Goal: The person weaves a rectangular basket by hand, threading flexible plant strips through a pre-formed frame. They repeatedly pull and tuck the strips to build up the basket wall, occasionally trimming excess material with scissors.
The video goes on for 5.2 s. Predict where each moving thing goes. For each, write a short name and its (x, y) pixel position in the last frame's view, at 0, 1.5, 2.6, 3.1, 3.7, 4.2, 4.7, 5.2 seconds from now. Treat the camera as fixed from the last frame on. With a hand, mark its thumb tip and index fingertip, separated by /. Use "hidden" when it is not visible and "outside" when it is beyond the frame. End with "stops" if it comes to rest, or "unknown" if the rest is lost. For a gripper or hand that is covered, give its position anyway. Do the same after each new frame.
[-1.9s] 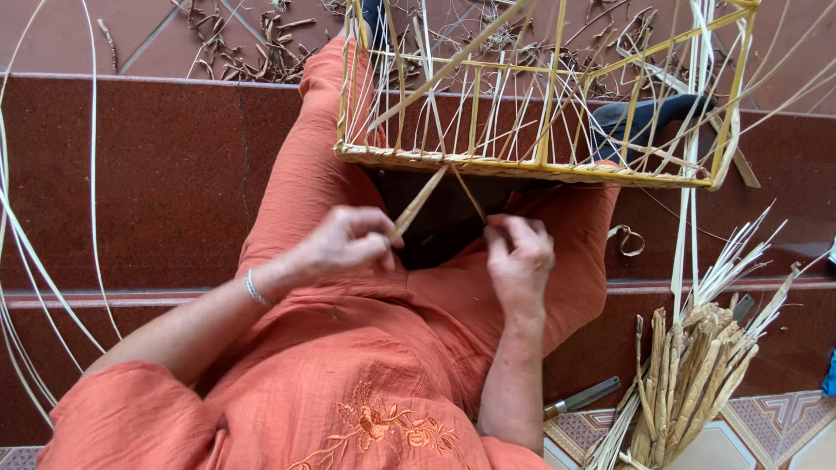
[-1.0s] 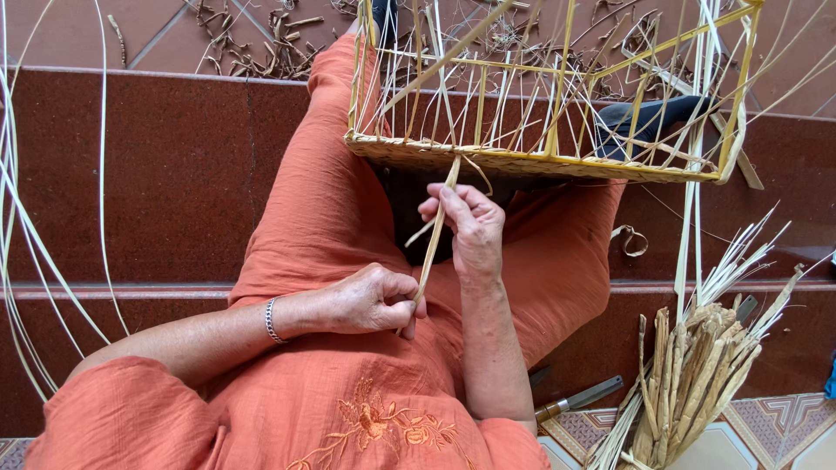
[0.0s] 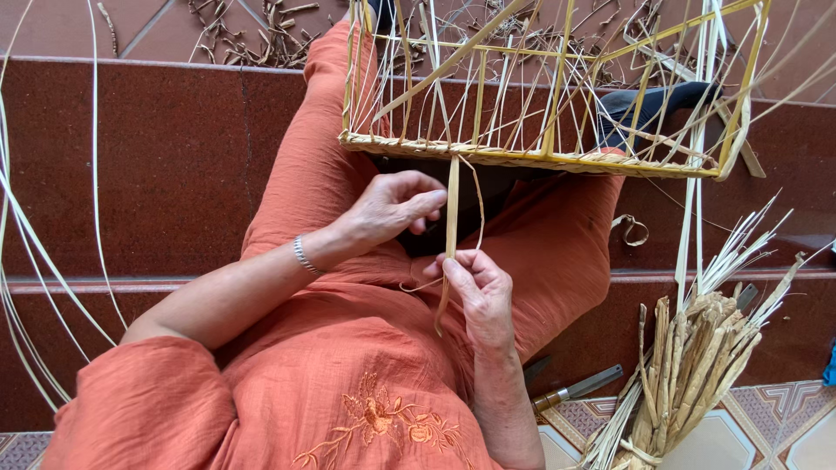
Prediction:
yellow rectangular basket frame: (541, 78) (551, 61) stops
flat tan plant strip: (451, 235) (476, 229) (465, 187) (450, 166) (452, 164) (454, 133) (476, 178) (483, 186)
left hand: (438, 196)/(443, 199) (373, 135)/(380, 126) (481, 122)/(477, 115) (463, 137)/(473, 133) (467, 128)/(472, 128) (465, 145)/(472, 137) (435, 163)/(467, 142) (458, 159)/(452, 148)
right hand: (451, 263)/(442, 256) (507, 200)/(521, 186) (455, 166)/(471, 161) (465, 171)/(470, 157) (463, 167)/(470, 159) (476, 178)/(480, 183) (503, 199)/(511, 202) (485, 204)/(494, 184)

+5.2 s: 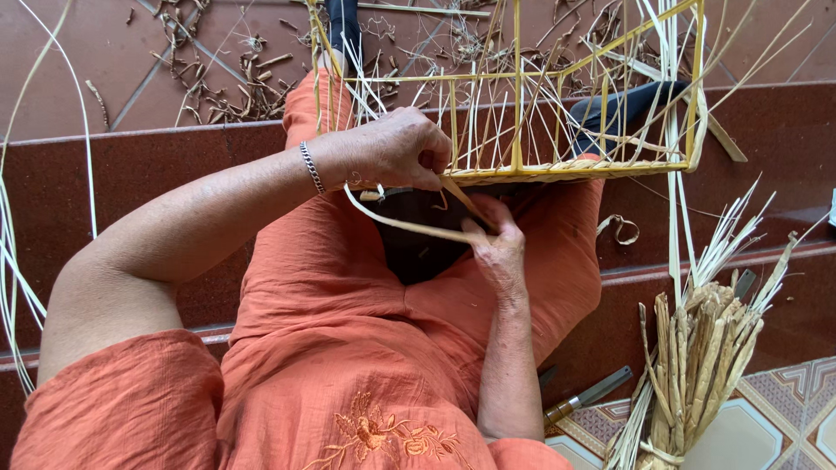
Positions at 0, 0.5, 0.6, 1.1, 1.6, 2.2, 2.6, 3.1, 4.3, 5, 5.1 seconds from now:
flat tan plant strip: (468, 205) (455, 199) (458, 203) (470, 206) (446, 176) (449, 164) (457, 166) (453, 163) (463, 194) (473, 184) (469, 185)
left hand: (438, 185)/(431, 176) (432, 192)/(440, 174) (435, 190)/(440, 174) (439, 140)/(443, 112) (446, 135)/(445, 133) (459, 164)/(463, 151) (456, 171)/(467, 159) (453, 164)/(456, 157) (457, 164)/(458, 158) (464, 164)/(468, 110) (460, 163)/(469, 129)
right hand: (472, 223)/(479, 202) (462, 205)/(470, 214) (469, 213)/(472, 219) (469, 216)/(467, 226) (481, 178)/(466, 183) (460, 183)/(468, 190) (460, 179)/(468, 188) (458, 191)/(466, 192) (469, 202)/(478, 209) (482, 190)/(481, 210) (482, 178)/(479, 197)

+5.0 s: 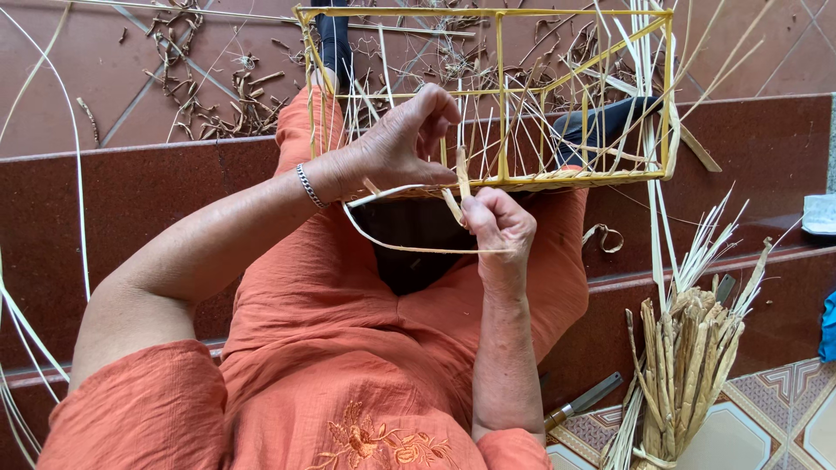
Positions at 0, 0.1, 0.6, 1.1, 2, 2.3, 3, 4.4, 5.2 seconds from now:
flat tan plant strip: (461, 196) (457, 197) (451, 171) (456, 174) (461, 215) (458, 207) (484, 209) (452, 174) (456, 179)
left hand: (452, 176)/(454, 125) (449, 175)/(456, 143) (447, 166)/(434, 156) (449, 179)/(442, 164) (439, 182)/(454, 181) (431, 198)/(445, 183) (440, 187)/(455, 173) (459, 173)/(465, 165) (457, 185)/(467, 174)
right hand: (470, 201)/(470, 220) (470, 189)/(467, 208) (453, 196)/(461, 196) (450, 190)/(460, 193) (478, 239)/(482, 239) (468, 227)/(472, 215) (510, 224)/(504, 209) (466, 191)/(479, 197) (459, 196)/(473, 193)

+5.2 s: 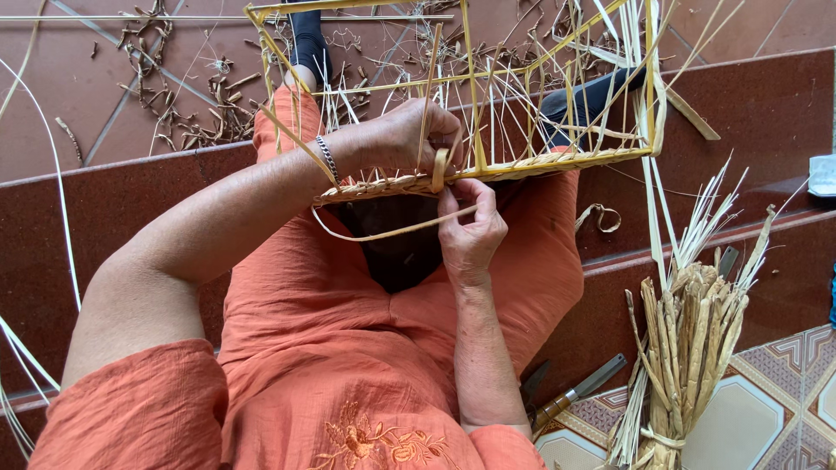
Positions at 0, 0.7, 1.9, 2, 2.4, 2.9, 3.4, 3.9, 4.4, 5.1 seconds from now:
flat tan plant strip: (440, 170) (479, 198) (468, 220) (474, 208) (453, 164) (448, 159) (446, 159) (448, 162) (451, 166) (467, 197)
left hand: (442, 176)/(452, 164) (434, 196)/(443, 181) (437, 144)/(456, 148) (439, 123)/(451, 137) (449, 164)/(454, 139) (449, 160)/(451, 148) (448, 166)/(439, 159) (446, 172)/(439, 166) (449, 171)/(448, 159) (442, 175)/(458, 172)
right hand: (445, 187)/(459, 183) (499, 211)/(502, 213) (476, 213)/(473, 202) (477, 208)/(475, 195) (460, 164)/(457, 183) (453, 183)/(466, 186) (452, 181)/(465, 184) (450, 184)/(461, 183) (451, 185)/(462, 181) (484, 214)/(487, 215)

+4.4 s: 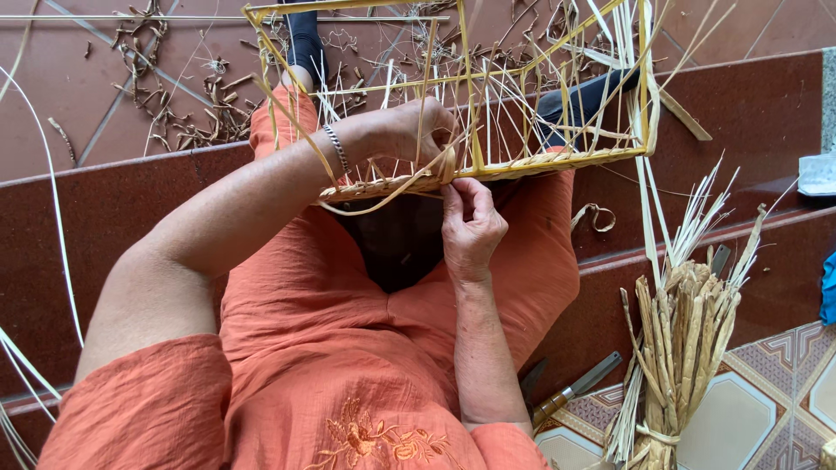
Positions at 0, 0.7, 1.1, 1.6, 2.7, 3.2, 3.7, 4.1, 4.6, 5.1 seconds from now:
flat tan plant strip: (448, 167) (464, 198) (471, 198) (506, 206) (447, 154) (446, 160) (448, 169) (468, 195) (483, 164) (461, 149)
left hand: (446, 171)/(444, 160) (438, 175)/(455, 173) (451, 171)/(457, 165) (454, 165)/(458, 162) (451, 142)/(454, 142) (456, 172)/(451, 158) (446, 172)/(451, 169) (465, 154)/(458, 164) (460, 156)/(465, 160) (448, 149)/(461, 126)
right hand: (448, 185)/(458, 181) (481, 215)/(483, 216) (495, 212)/(495, 210) (472, 151)/(471, 151) (460, 178)/(472, 187) (458, 181)/(471, 186) (456, 185)/(465, 187) (489, 214)/(487, 214) (497, 169)/(494, 168) (470, 183)/(480, 184)

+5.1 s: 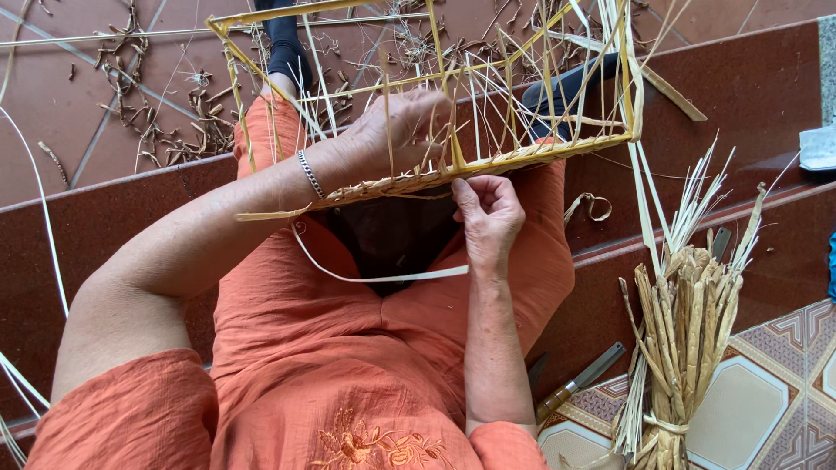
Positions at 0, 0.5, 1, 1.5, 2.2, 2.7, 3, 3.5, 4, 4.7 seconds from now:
flat tan plant strip: (447, 146) (430, 162) (439, 162) (441, 166) (466, 187) (479, 164) (469, 172) (467, 172) (463, 168) (460, 169)
left hand: (434, 147)/(446, 123) (432, 141)/(435, 137) (439, 164)/(437, 151) (439, 165)/(442, 157) (446, 162)/(444, 157) (463, 159)/(472, 149) (463, 154)/(464, 146) (458, 161)/(466, 153) (453, 151)/(459, 156) (440, 159)/(442, 159)
right hand: (459, 180)/(469, 181) (447, 175)/(462, 184) (446, 177)/(459, 180) (441, 183)/(452, 179) (484, 198)/(482, 199) (489, 159)/(490, 163) (469, 174)/(479, 179) (465, 169)/(476, 174) (463, 168)/(475, 173) (456, 179)/(465, 174)

